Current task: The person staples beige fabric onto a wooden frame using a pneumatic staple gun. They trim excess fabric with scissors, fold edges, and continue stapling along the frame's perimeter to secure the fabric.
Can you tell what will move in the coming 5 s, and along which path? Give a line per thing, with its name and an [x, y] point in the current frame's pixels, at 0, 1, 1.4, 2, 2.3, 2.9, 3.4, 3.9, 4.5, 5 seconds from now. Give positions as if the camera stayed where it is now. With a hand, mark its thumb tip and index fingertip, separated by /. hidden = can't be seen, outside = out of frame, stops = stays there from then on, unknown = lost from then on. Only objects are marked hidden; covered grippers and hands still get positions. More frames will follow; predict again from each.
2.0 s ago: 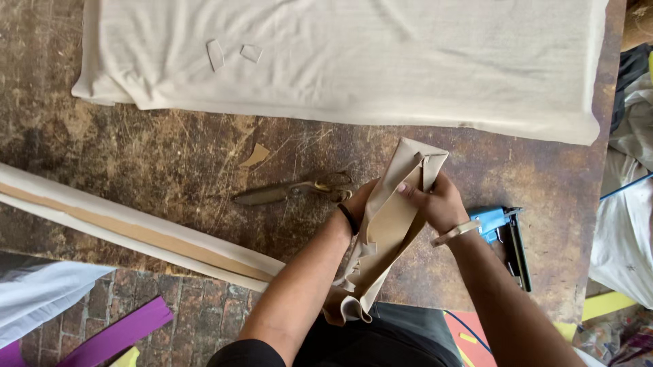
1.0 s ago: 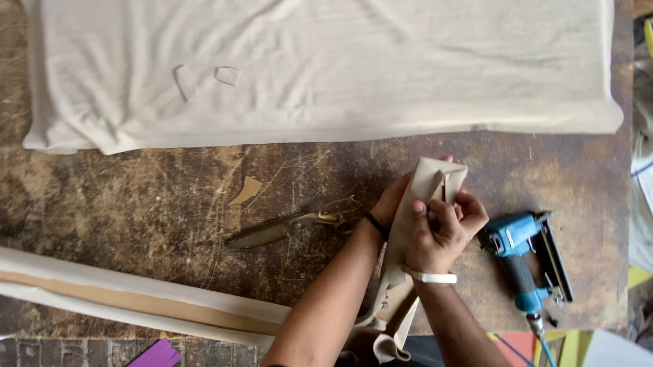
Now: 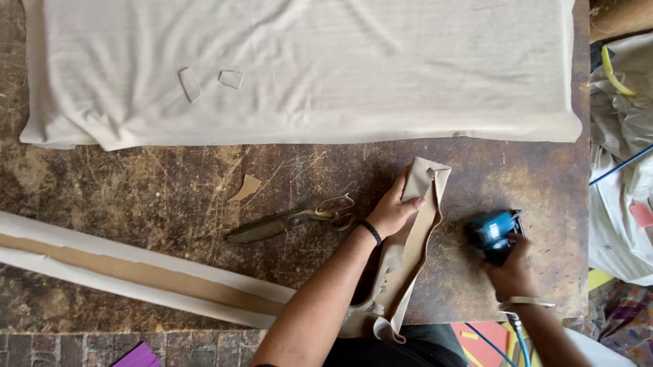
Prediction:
wooden frame wrapped in beige fabric: [410, 248] [415, 240] [427, 242] [421, 244] [419, 243] [419, 241] [413, 232] [415, 224] [388, 233] [395, 221]
blue pneumatic staple gun: [500, 243] [495, 213] [490, 236] [468, 223] [473, 224] [442, 222] [438, 237] [425, 265] [500, 226] [558, 252]
left hand: [428, 201]/[414, 161] [404, 201]/[421, 193] [407, 218]/[425, 226] [402, 220]/[412, 194] [424, 237]/[412, 190] [424, 240]/[408, 187] [405, 225]/[412, 183] [398, 198]/[412, 181] [382, 215]/[381, 195] [385, 205]/[379, 192]
right hand: [477, 257]/[512, 234] [484, 230]/[507, 236] [452, 237]/[486, 227] [433, 237]/[489, 209] [438, 240]/[484, 212] [456, 240]/[467, 231] [456, 256]/[466, 250] [452, 275]/[456, 265] [477, 236]/[499, 207] [405, 239]/[385, 232]

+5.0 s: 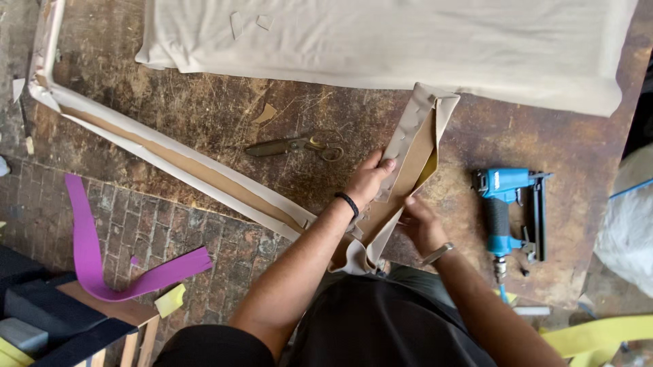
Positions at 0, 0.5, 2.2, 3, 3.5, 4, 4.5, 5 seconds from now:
wooden frame wrapped in beige fabric: [402, 181] [406, 183] outside [270, 366] [264, 275] [257, 221] [248, 254] [276, 225]
blue pneumatic staple gun: [508, 209] [508, 209] [508, 209] [508, 209] [508, 209] [508, 209] [567, 172] outside
left hand: [389, 161]/[393, 151] [384, 195]/[376, 181] outside/[430, 346] [291, 304]/[356, 354] [332, 260]/[415, 272] [304, 231]/[364, 175] [283, 272]/[359, 217] [315, 238]/[398, 188]
right hand: [407, 200]/[397, 194] [387, 203]/[386, 198] unknown

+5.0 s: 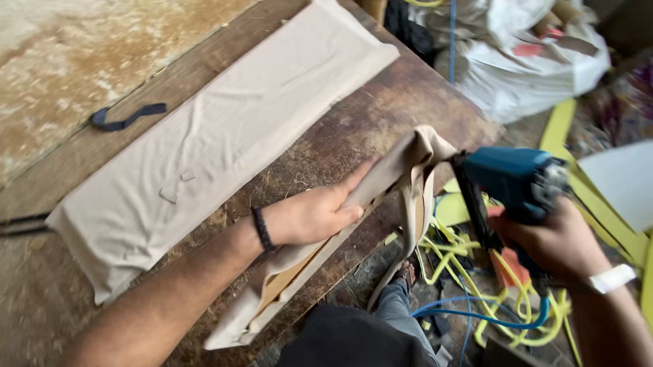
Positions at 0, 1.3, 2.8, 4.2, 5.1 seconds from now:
wooden frame wrapped in beige fabric: [332, 232] [344, 234] [374, 211] [365, 206] [372, 207]
blue pneumatic staple gun: [512, 194] [376, 303] [353, 325] [351, 324] [364, 344]
left hand: [357, 212]/[366, 151] [334, 245]/[347, 189] [320, 259]/[338, 204] [300, 230]/[340, 194] [301, 222]/[359, 205]
right hand: [492, 224]/[497, 209] [381, 337]/[389, 307] [354, 357]/[368, 347] [350, 355]/[364, 318] outside/[371, 349]

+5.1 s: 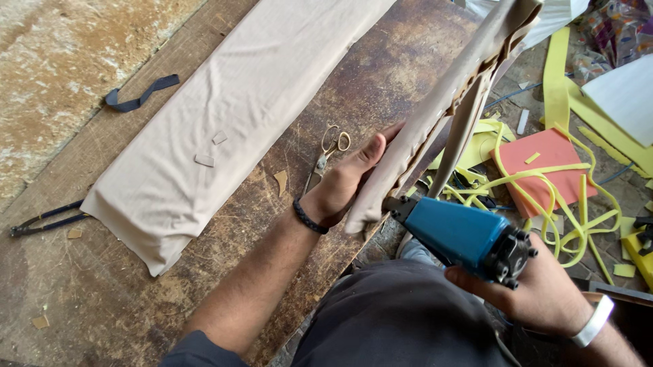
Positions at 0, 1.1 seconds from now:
wooden frame wrapped in beige fabric: [437, 110] [411, 162]
blue pneumatic staple gun: [464, 238] [403, 233]
left hand: [372, 139]/[411, 123] [382, 271]/[349, 242]
right hand: [448, 281]/[453, 257] [393, 255]/[370, 235]

